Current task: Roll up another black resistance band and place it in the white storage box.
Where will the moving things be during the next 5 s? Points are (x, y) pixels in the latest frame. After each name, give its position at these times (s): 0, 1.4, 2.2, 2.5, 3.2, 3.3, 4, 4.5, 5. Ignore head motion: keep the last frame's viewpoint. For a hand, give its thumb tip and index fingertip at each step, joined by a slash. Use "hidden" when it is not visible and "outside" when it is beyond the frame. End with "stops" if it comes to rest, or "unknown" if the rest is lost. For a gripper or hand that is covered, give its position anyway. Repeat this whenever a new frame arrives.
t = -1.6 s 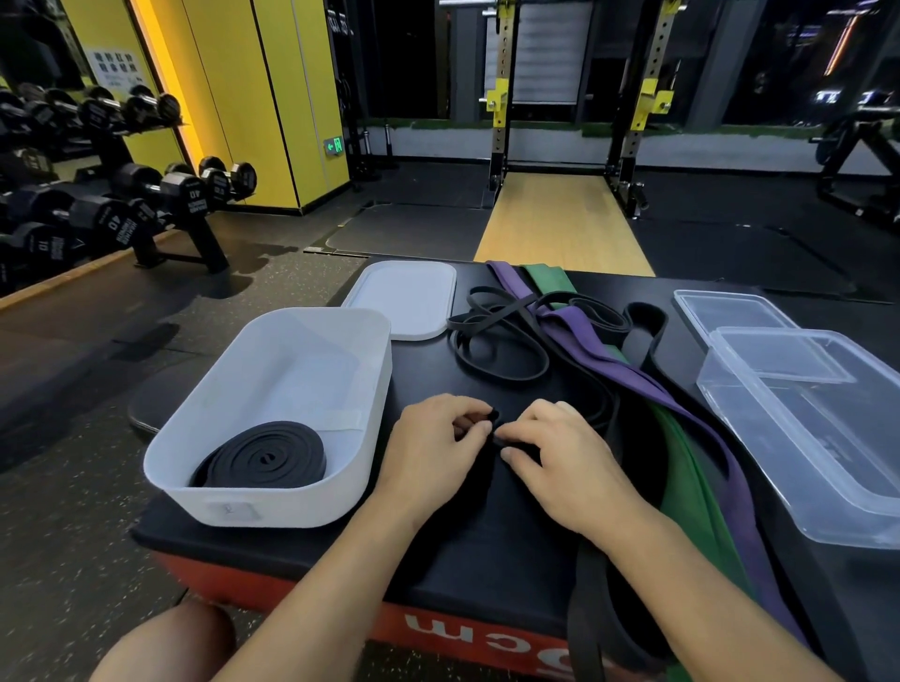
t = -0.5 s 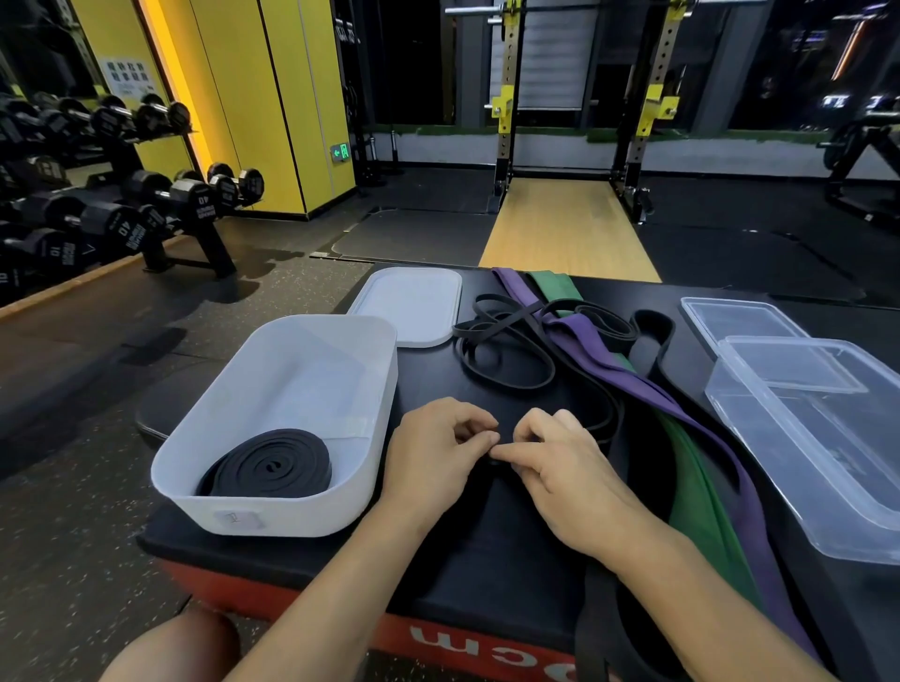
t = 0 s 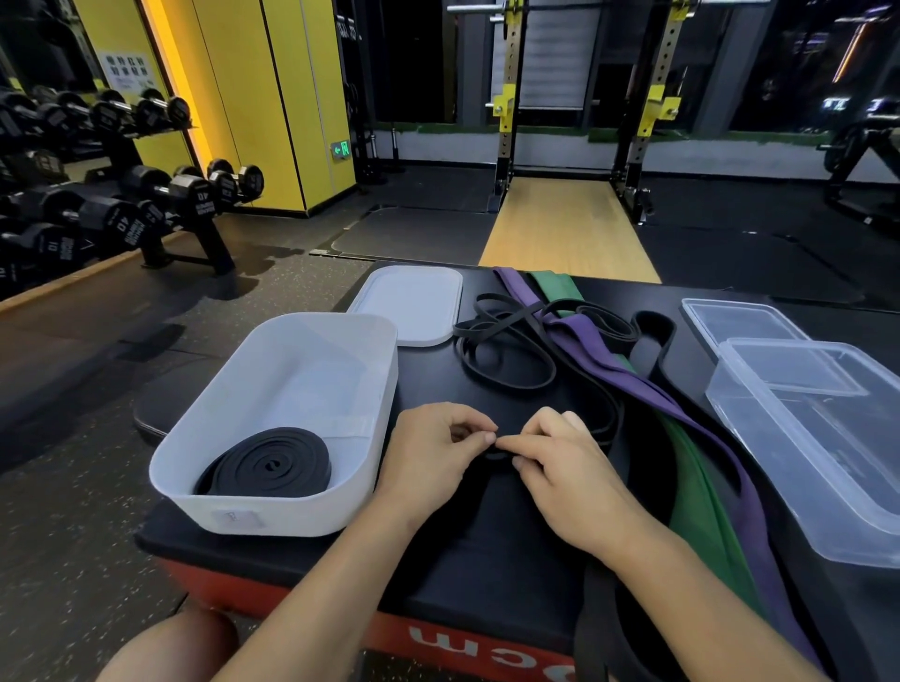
left hand: (490, 434)/(498, 431) (502, 458)/(500, 425) (496, 460)/(495, 421) (498, 454)/(504, 439) (501, 448)/(510, 453) (502, 447)/(511, 450) (501, 456)/(511, 438) (493, 451)/(504, 434) (511, 454)/(514, 440)
right hand: (516, 453)/(487, 434) (523, 451)/(498, 441) (514, 459)/(504, 452) (510, 460)/(508, 459) (514, 457)/(508, 440) (511, 459)/(504, 455) (518, 460)/(505, 427) (508, 470)/(494, 431) (499, 467)/(504, 444)

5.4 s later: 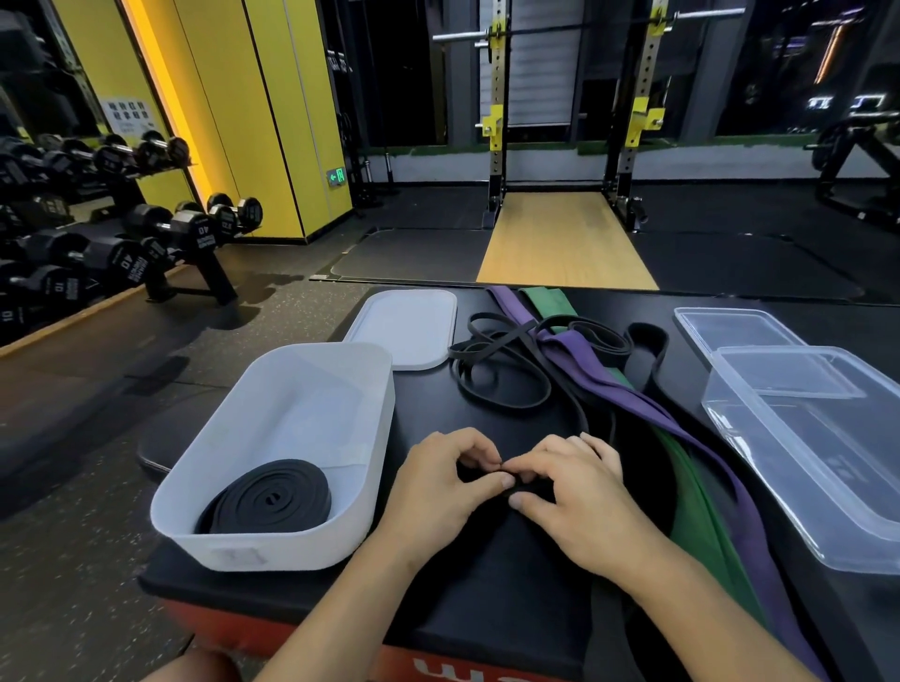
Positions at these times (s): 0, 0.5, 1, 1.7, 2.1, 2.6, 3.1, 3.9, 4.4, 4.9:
right hand: (506, 485)/(495, 461) (517, 486)/(498, 457) (496, 503)/(489, 460) (511, 502)/(493, 440) (488, 497)/(492, 478) (507, 494)/(490, 457) (501, 493)/(498, 464) (500, 506)/(488, 446) (519, 502)/(491, 439) (498, 511)/(484, 457)

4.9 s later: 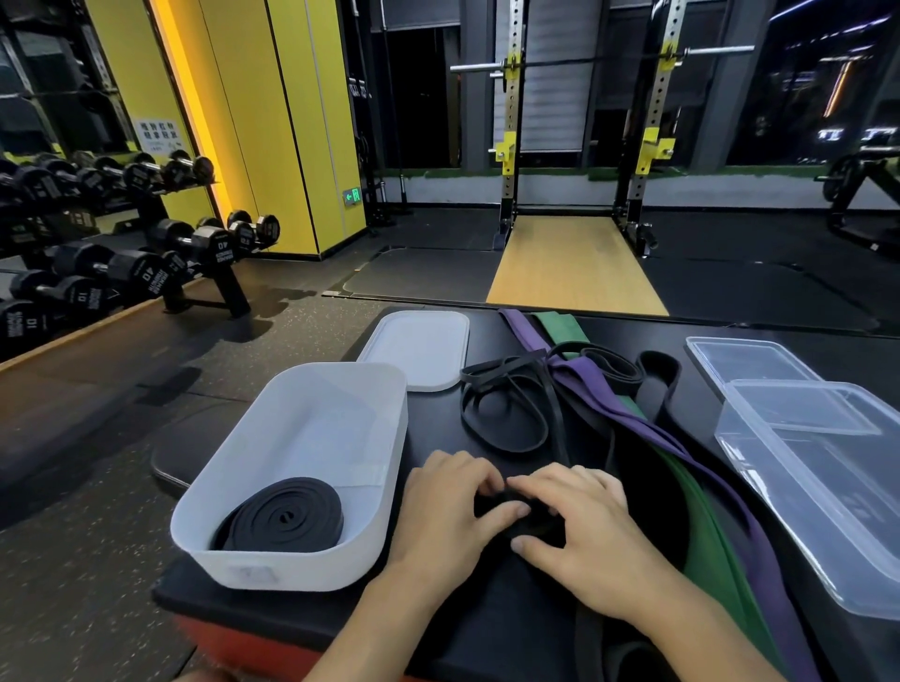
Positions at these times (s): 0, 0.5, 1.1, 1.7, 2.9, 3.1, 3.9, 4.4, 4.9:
thin black resistance band: (515, 453) (514, 457) (522, 465) (516, 471) (521, 492) (520, 499) stops
left hand: (531, 505)/(505, 493) (526, 508)/(514, 484) (524, 500)/(503, 490) (529, 516)/(515, 495) (526, 513)/(522, 496) (529, 510)/(509, 491) (528, 516)/(519, 485) (535, 514)/(521, 487) (521, 515)/(519, 475)
right hand: (509, 539)/(496, 482) (533, 530)/(511, 482) (519, 536)/(521, 496) (546, 539)/(510, 478) (522, 552)/(500, 484) (520, 548)/(499, 475) (527, 554)/(510, 468) (509, 548)/(507, 479) (531, 544)/(516, 455)

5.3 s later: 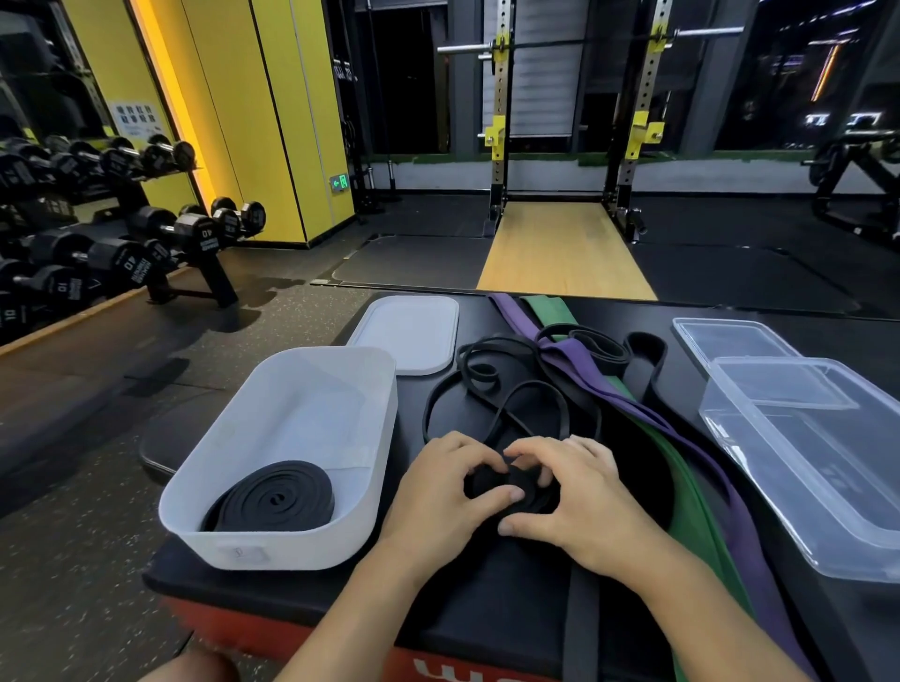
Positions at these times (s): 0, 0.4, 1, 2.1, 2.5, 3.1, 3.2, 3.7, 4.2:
left hand: (521, 491)/(510, 475) (517, 493)/(509, 473) (527, 501)/(511, 480) (519, 527)/(523, 473) (510, 522)/(528, 432) (500, 493)/(510, 466) (511, 486)/(504, 475) (509, 489)/(518, 485) (514, 486)/(501, 482)
right hand: (494, 529)/(503, 458) (536, 511)/(521, 473) (542, 499)/(547, 492) (543, 494)/(522, 470) (534, 501)/(510, 447) (497, 516)/(496, 456) (495, 515)/(506, 461) (500, 525)/(495, 443) (484, 518)/(510, 448)

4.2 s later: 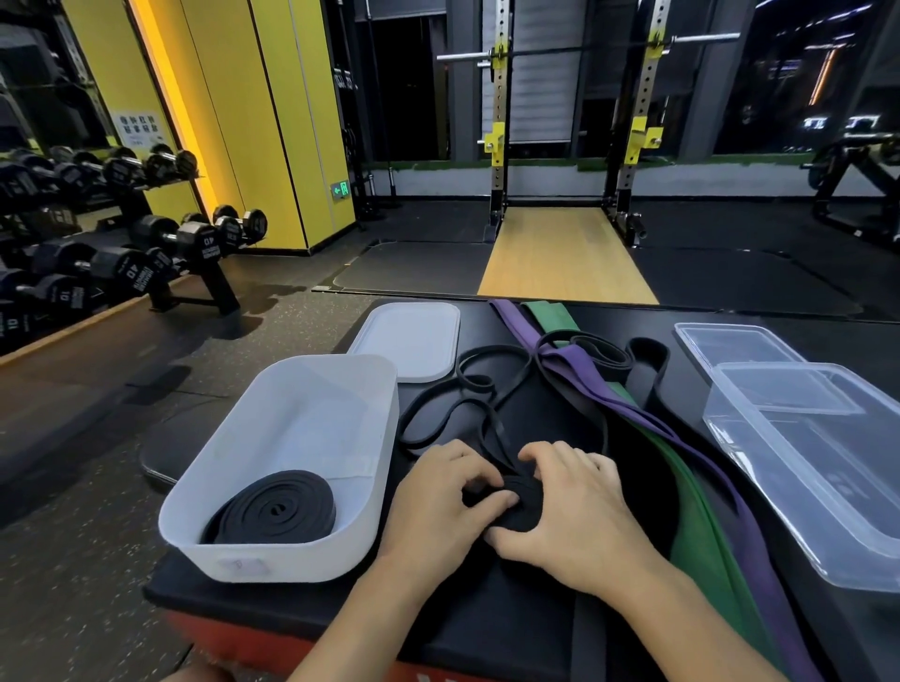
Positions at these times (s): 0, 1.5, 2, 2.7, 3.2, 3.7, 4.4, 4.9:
right hand: (487, 529)/(512, 456) (503, 558)/(503, 452) (483, 547)/(496, 442) (481, 566)/(489, 455) (485, 567)/(488, 459) (487, 517)/(517, 456) (502, 552)/(495, 469) (496, 562)/(502, 444)

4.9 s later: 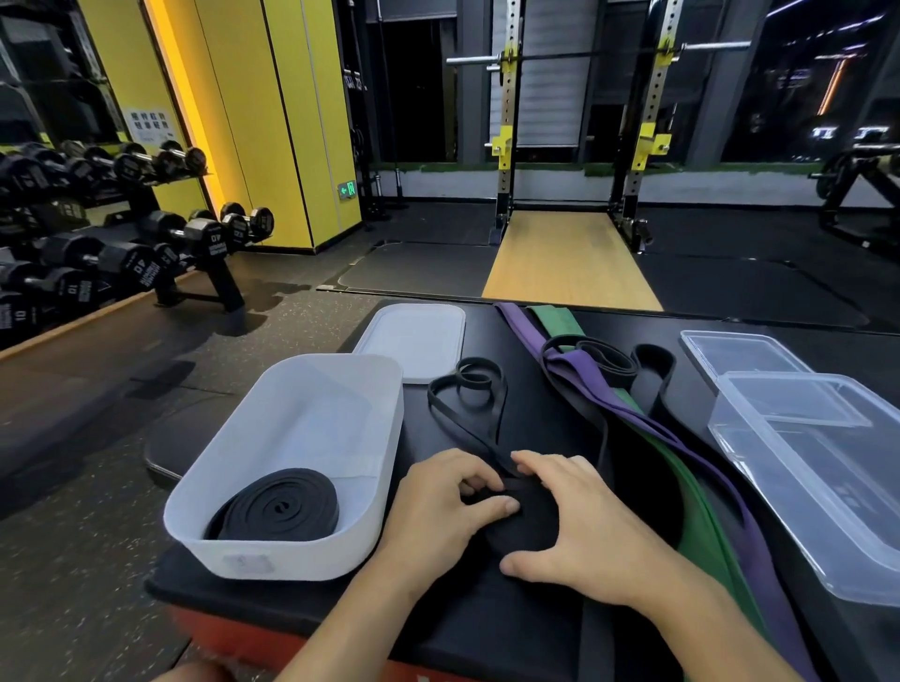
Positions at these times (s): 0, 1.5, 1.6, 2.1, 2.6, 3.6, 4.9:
left hand: (515, 502)/(505, 492) (512, 491)/(504, 477) (517, 492)/(499, 476) (524, 509)/(506, 485) (524, 504)/(506, 465) (524, 515)/(508, 485) (527, 492)/(513, 470)
right hand: (499, 566)/(506, 447) (478, 557)/(505, 434) (474, 556)/(508, 457) (499, 549)/(506, 441) (487, 546)/(509, 431) (487, 569)/(512, 436) (475, 541)/(526, 487)

